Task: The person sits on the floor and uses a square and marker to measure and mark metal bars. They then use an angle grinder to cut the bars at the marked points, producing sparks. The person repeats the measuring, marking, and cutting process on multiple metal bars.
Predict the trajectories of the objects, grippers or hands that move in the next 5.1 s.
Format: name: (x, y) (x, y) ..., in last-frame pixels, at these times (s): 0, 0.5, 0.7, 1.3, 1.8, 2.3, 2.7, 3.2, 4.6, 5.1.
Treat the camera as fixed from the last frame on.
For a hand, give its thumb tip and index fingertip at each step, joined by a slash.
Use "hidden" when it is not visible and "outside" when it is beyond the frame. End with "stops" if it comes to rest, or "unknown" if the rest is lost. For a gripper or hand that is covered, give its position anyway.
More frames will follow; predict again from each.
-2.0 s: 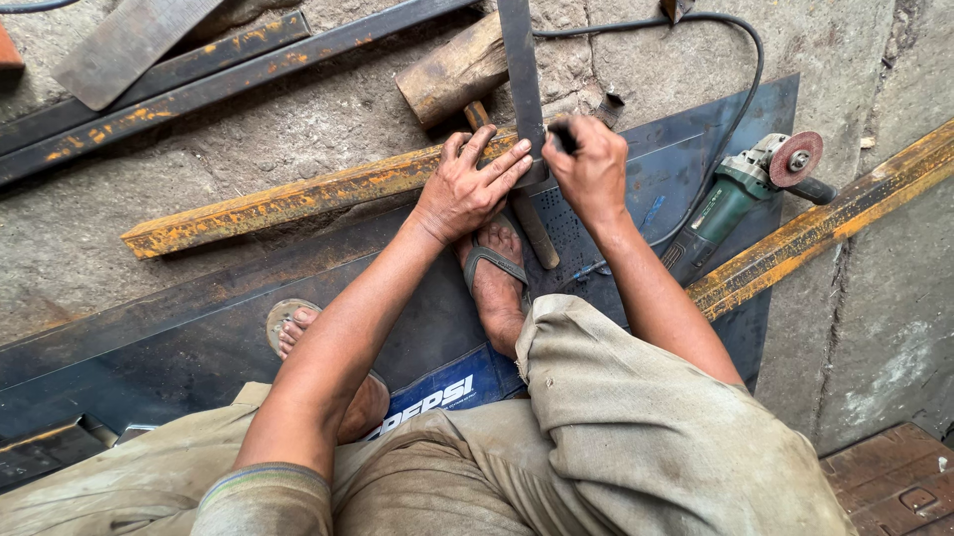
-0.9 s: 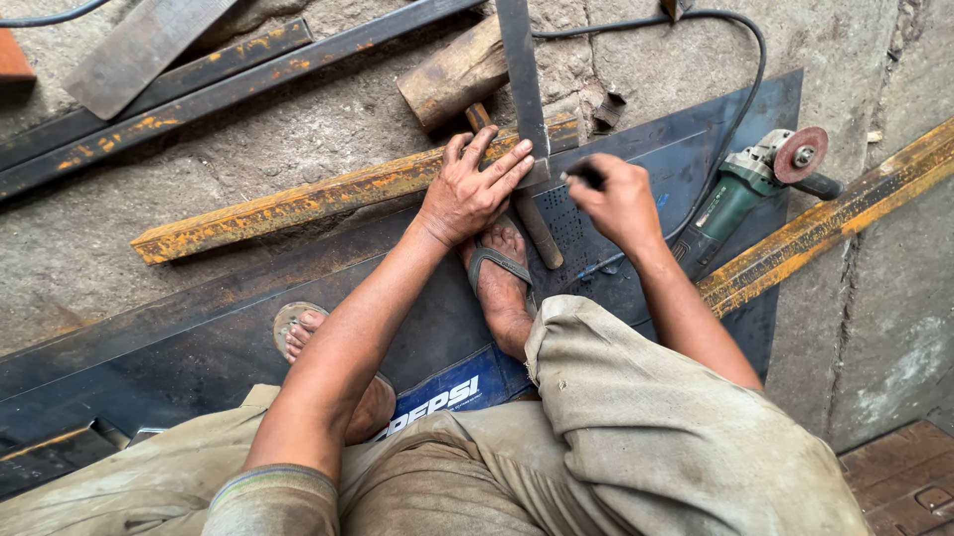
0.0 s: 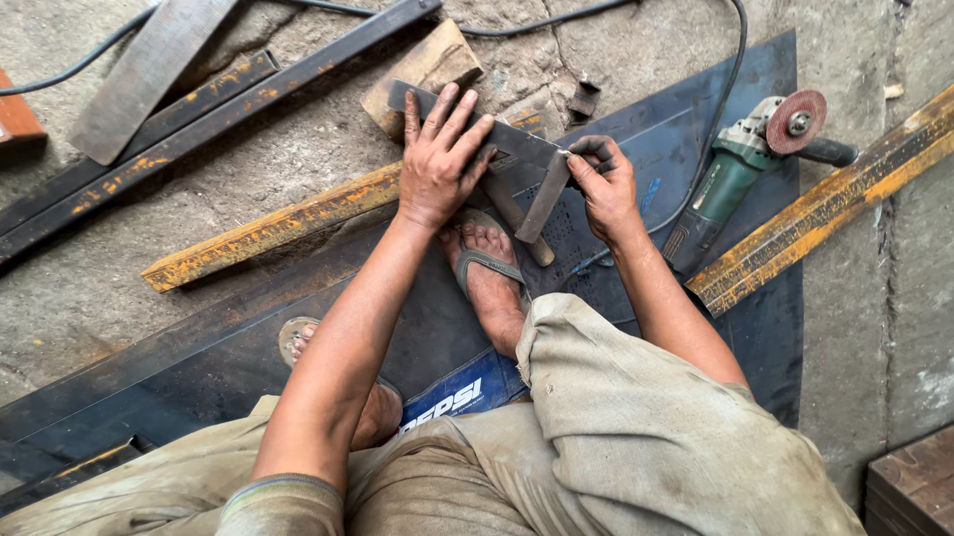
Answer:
rusty yellow square metal bar: (346, 201) (346, 201) (346, 201) (346, 201) (346, 201) (346, 201) (346, 201) (346, 201) (346, 201) (359, 175)
small steel try square: (514, 144) (516, 147) (515, 145) (508, 145) (499, 146) (493, 147) (499, 145) (494, 145) (518, 144) (633, 207)
small white chalk marker: (563, 152) (562, 158) (561, 155) (559, 154) (519, 125) (511, 125) (586, 139) (515, 121) hidden (593, 197)
left hand: (489, 151)/(490, 119) (488, 155)/(490, 123) (488, 153)/(488, 124) (488, 156)/(489, 124) (486, 157)/(486, 122) (487, 154)/(485, 122) (488, 155)/(488, 121) (487, 157)/(486, 120) (491, 148)/(491, 117) (372, 206)/(349, 159)
right hand: (573, 160)/(574, 149) (570, 166)/(571, 155) (568, 163)/(571, 154) (570, 162)/(572, 150) (524, 124)/(528, 113) (513, 126)/(517, 109) (589, 146)/(586, 132) (518, 122)/(521, 106) (547, 164)/(548, 162) (668, 260)/(660, 257)

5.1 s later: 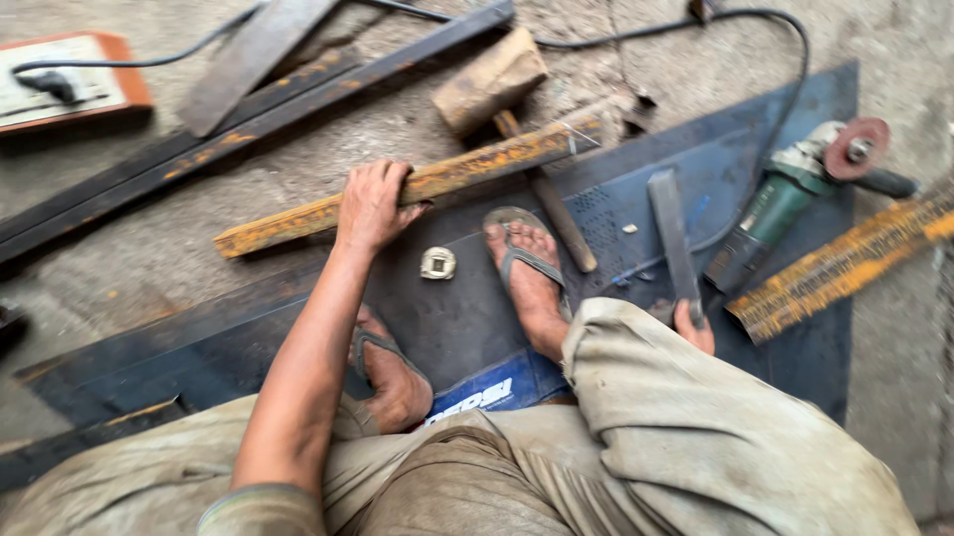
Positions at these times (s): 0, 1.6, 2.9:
rusty yellow square metal bar: (414, 185) (400, 56) (416, 36)
small steel try square: (674, 241) (655, 282) (655, 282)
green angle grinder: (783, 201) (767, 213) (712, 200)
left hand: (423, 209)/(409, 164) (367, 64)/outside (640, 307)/(634, 248)
right hand: (708, 301)/(700, 297) (749, 220)/(766, 206) (706, 195)/(690, 180)

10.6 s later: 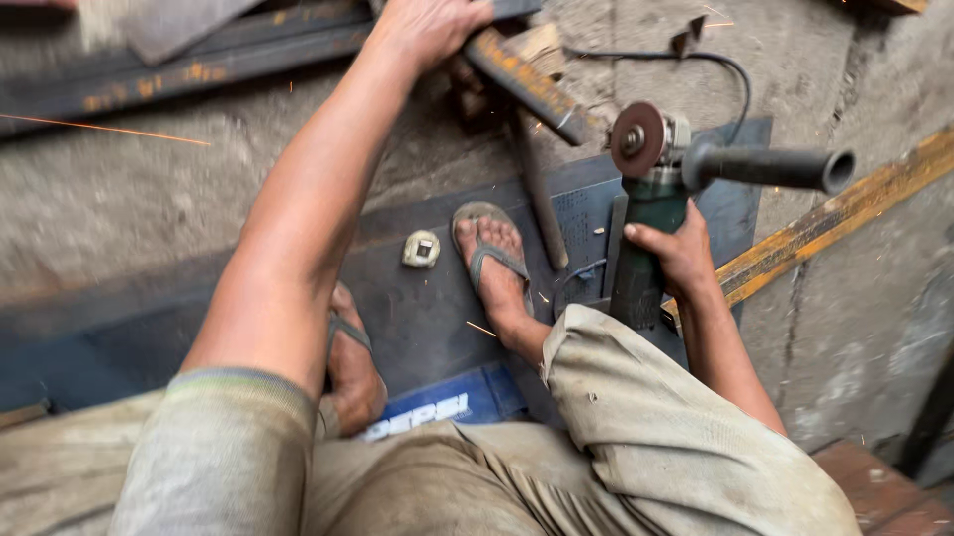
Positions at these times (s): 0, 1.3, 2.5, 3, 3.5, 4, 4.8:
rusty yellow square metal bar: hidden (481, 194) (382, 201) (377, 204) (373, 205) (364, 204) (351, 206)
green angle grinder: (650, 216) (703, 293) (643, 234) (643, 233) (641, 225) (640, 223) (637, 218)
right hand: (630, 232)/(650, 194) (687, 300)/(699, 266) (621, 253)/(638, 218) (620, 250)/(637, 215) (619, 247)/(635, 215) (616, 245)/(633, 211) (613, 241)/(631, 210)

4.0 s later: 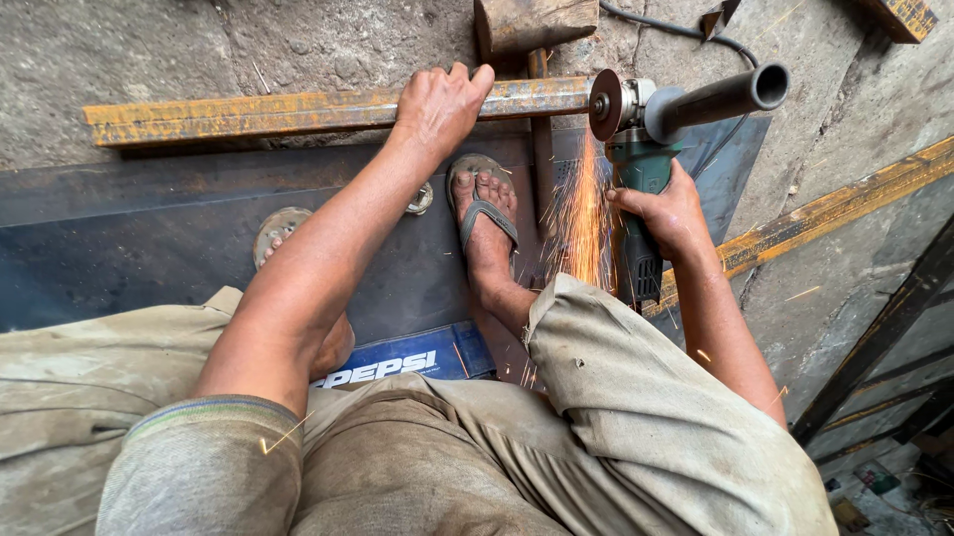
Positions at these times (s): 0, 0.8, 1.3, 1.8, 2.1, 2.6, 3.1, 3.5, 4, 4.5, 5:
rusty yellow square metal bar: (355, 110) (339, 111) (337, 111) (338, 110) (338, 111) (341, 111) (340, 109) (333, 105) (351, 115) (403, 126) (403, 126)
green angle grinder: (639, 176) (642, 169) (644, 163) (643, 158) (644, 157) (640, 161) (643, 154) (638, 155) (663, 219) (660, 230) (647, 229)
left hand: (466, 91)/(470, 83) (467, 88)/(467, 80) (467, 89)/(470, 77) (468, 88)/(469, 79) (468, 88)/(468, 81) (466, 90)/(469, 79) (468, 89)/(470, 77) (469, 86)/(472, 74) (466, 97)/(471, 84) (615, 292)/(629, 290) (610, 302)/(618, 292)
right hand: (613, 195)/(634, 164) (611, 190)/(632, 162) (613, 186)/(634, 156) (614, 180)/(637, 151) (615, 179)/(637, 147) (614, 179)/(637, 148) (614, 174)/(635, 146) (613, 177)/(636, 148) (659, 227)/(676, 200) (678, 238)/(662, 231) (683, 234)/(662, 226)

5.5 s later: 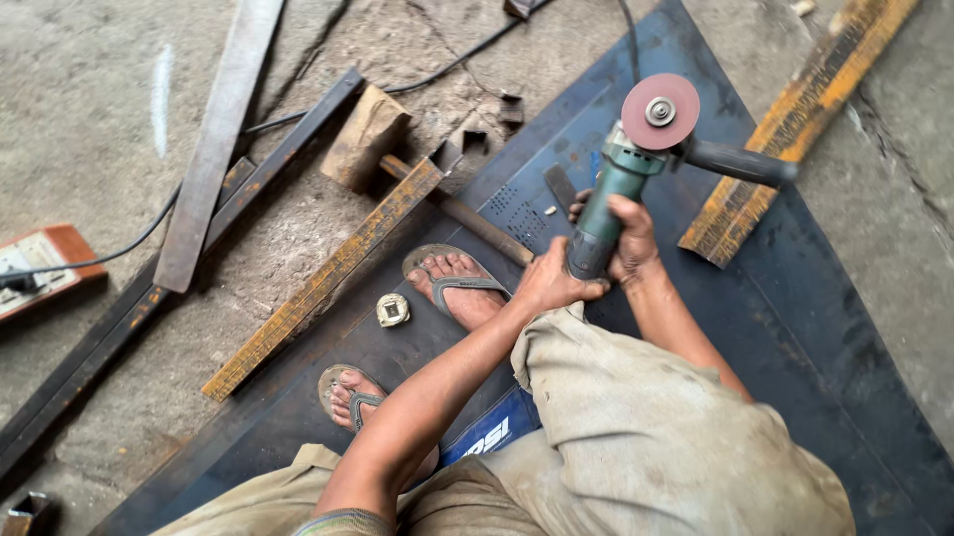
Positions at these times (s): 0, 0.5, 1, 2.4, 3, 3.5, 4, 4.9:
rusty yellow square metal bar: (325, 278) (325, 278) (325, 278) (308, 457) (296, 483) hidden hidden hidden
green angle grinder: (619, 186) (691, 141) (693, 103) hidden hidden (604, 144) stops
left hand: (604, 288)/(568, 243) (444, 287)/(456, 246) (223, 347)/(208, 311) (321, 467)/(304, 476) (315, 500)/(297, 495) (308, 490)/(279, 498) (304, 411)/(278, 418) (165, 397)/(123, 400)
right hand: (609, 204)/(596, 183) (655, 166)/(685, 147) (655, 131)/(702, 125) (444, 253)/(424, 210) (434, 216)/(426, 172) outside outside outside

